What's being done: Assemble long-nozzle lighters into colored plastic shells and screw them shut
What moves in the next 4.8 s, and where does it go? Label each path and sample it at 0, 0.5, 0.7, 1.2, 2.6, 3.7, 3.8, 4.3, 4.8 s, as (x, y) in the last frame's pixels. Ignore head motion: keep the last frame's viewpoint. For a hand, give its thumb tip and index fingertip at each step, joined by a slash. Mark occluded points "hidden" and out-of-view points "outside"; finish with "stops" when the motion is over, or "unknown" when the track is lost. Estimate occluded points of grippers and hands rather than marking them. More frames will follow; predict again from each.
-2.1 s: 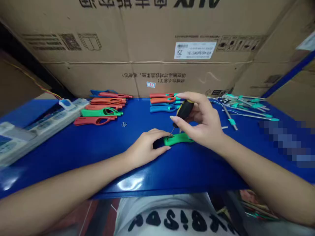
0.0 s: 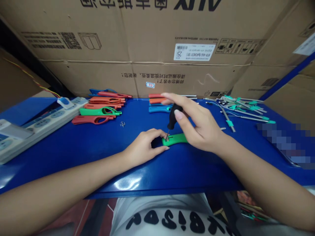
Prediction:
black and yellow screwdriver: (173, 118) (173, 116) (176, 119) (171, 115) (175, 120) (176, 116) (180, 119) (174, 117) (173, 120)
right hand: (174, 117)/(163, 99) (175, 113)/(165, 98) (172, 117)/(166, 103) (176, 114)/(163, 92) (174, 109)/(170, 101) (171, 119)/(166, 103) (169, 119)/(168, 105) (177, 111)/(165, 96) (177, 115)/(162, 102)

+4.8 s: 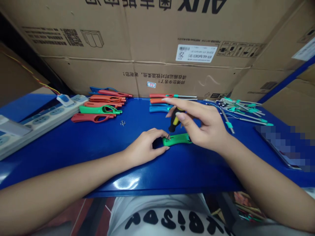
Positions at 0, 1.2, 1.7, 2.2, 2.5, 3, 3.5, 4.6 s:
black and yellow screwdriver: (175, 120) (175, 117) (178, 120) (174, 122) (173, 117) (177, 119) (178, 119) (204, 102)
green long-nozzle lighter: (181, 138) (181, 139) (178, 139) (173, 140) (181, 139) stops
left hand: (168, 147)/(170, 140) (168, 147)/(170, 140) (168, 148)/(170, 140) (168, 147)/(170, 139) (168, 147)/(169, 141) (168, 147)/(170, 141) (168, 147)/(170, 141) (159, 147)/(166, 137)
right hand: (179, 116)/(165, 102) (173, 117)/(168, 104) (166, 125)/(167, 112) (166, 124)/(163, 113) (171, 115)/(165, 104) (168, 124)/(166, 108) (169, 121)/(166, 109) (197, 97)/(194, 92)

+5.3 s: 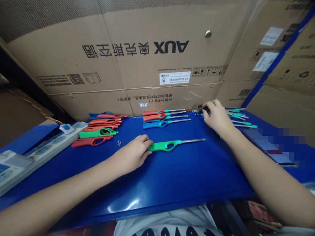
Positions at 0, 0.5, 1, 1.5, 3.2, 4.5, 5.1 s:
black and yellow screwdriver: (204, 110) (201, 115) (202, 120) stops
green long-nozzle lighter: (167, 146) (161, 124) (161, 121) (160, 121) stops
red lighter shell half: (90, 142) (90, 142) (90, 142) (90, 142) (113, 132) (164, 147) (172, 152)
orange-red lighter shell half: (90, 141) (90, 141) (90, 141) (90, 141) (114, 131) (164, 145) (162, 142)
left hand: (150, 150)/(153, 147) (147, 130)/(149, 127) (148, 125)/(151, 122) (149, 126)/(149, 120) (115, 136)/(114, 137) (158, 152)/(157, 145) (155, 148)/(156, 142)
right hand: (204, 111)/(201, 108) (199, 119)/(200, 116) (186, 125)/(187, 115) (186, 125)/(185, 116) (178, 127)/(180, 132) (175, 150)/(179, 147) (179, 146)/(188, 148)

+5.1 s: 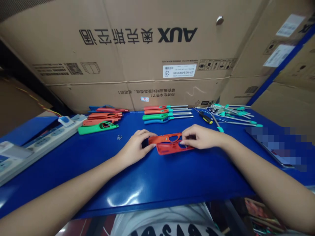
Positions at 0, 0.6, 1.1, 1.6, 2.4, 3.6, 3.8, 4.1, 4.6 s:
red lighter shell half: (173, 149) (168, 152) (167, 148) (166, 148) (161, 148) (161, 152) (161, 152) (161, 152) (156, 149)
orange-red lighter shell half: (163, 138) (166, 138) (164, 137) (164, 136) (159, 137) (156, 137) stops
metal lighter nozzle with wires: hidden hidden hidden (217, 110) (210, 105) (181, 129) (180, 130) (178, 133) (181, 130)
left hand: (155, 144)/(157, 138) (163, 155)/(164, 145) (160, 153)/(165, 147) (159, 151)/(162, 146) (155, 151)/(159, 147) (162, 149)/(161, 145) (156, 142)/(157, 142) (150, 138)/(150, 137) (163, 154)/(161, 144)
right hand: (181, 143)/(189, 145) (176, 145)/(188, 146) (175, 136)/(180, 139) (214, 115)/(215, 117) (212, 110)/(211, 109) (179, 133)/(181, 131) (179, 134)/(182, 131) (178, 136)/(177, 134) (180, 134)/(178, 131)

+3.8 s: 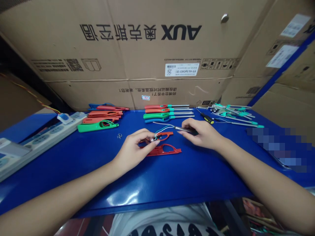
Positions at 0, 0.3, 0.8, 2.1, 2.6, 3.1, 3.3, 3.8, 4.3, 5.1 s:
metal lighter nozzle with wires: (182, 130) (180, 132) (183, 130) (180, 142) (184, 144) (182, 145) (182, 148) (181, 149) (180, 150) (180, 152)
left hand: (158, 142)/(158, 141) (152, 137)/(152, 136) (164, 153)/(162, 143) (156, 138)/(157, 136) (159, 146)/(162, 146) (156, 146)/(160, 145) (157, 146)/(160, 146) (156, 148)/(160, 148) stops
right hand: (181, 133)/(183, 131) (180, 136)/(178, 133) (183, 133)/(180, 131) (181, 146)/(180, 147) (185, 144)/(183, 147) (182, 147)/(183, 146) (183, 151)/(183, 150) (184, 149)/(185, 152) (186, 149)/(190, 155) (187, 151)/(190, 154)

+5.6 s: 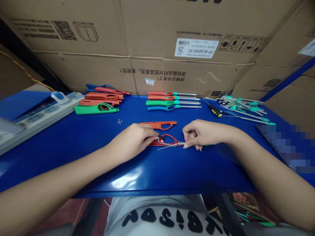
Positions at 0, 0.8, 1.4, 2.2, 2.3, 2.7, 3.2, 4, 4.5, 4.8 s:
red lighter shell half: (159, 142) (160, 141) (160, 142) (158, 144) (158, 144) (160, 145) (161, 145) (166, 144) stops
left hand: (156, 137)/(161, 139) (157, 137)/(159, 140) (155, 138)/(157, 141) (158, 148)/(164, 142) (159, 148)/(165, 140) (161, 148)/(167, 139) (162, 148)/(167, 144) (161, 147)/(165, 145) stops
right hand: (183, 149)/(190, 145) (184, 148)/(191, 145) (184, 149)/(191, 146) (168, 140)/(168, 142) (169, 140)/(170, 142) (173, 140)/(172, 143) (175, 141)/(174, 144) (189, 145)/(195, 146) (191, 145)/(197, 147) (193, 144)/(198, 147)

